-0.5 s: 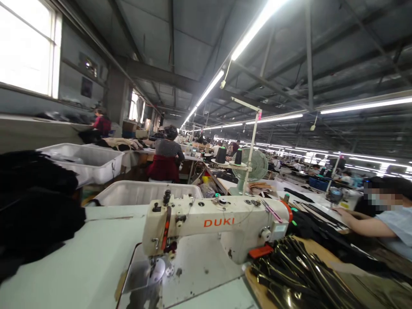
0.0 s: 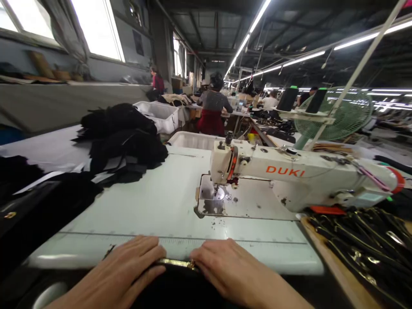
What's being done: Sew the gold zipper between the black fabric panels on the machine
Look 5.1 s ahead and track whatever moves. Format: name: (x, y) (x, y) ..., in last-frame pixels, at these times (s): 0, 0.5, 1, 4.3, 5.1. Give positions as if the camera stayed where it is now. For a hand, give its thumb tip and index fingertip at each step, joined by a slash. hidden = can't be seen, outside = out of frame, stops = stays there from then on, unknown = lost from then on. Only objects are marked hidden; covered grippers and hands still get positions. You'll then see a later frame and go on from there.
black fabric panels with gold zipper: (177, 283) (181, 269) (197, 269) (191, 278) (188, 279)
left hand: (163, 266)/(168, 256) (157, 251)/(158, 257) (186, 258)/(190, 254) (194, 255)/(194, 256) (181, 257)/(173, 256)
right hand: (203, 265)/(196, 268) (209, 253)/(201, 252) (204, 240)/(207, 230) unknown

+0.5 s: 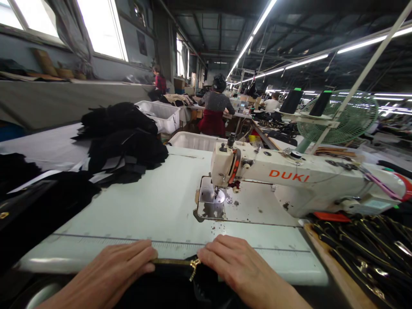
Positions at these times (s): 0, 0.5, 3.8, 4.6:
black fabric panels with gold zipper: (177, 282) (194, 283) (187, 293) (184, 294)
left hand: (152, 262)/(153, 268) (182, 270)/(187, 266) (191, 267)/(191, 267) (177, 270)/(168, 269)
right hand: (207, 264)/(199, 263) (202, 252)/(206, 240) unknown

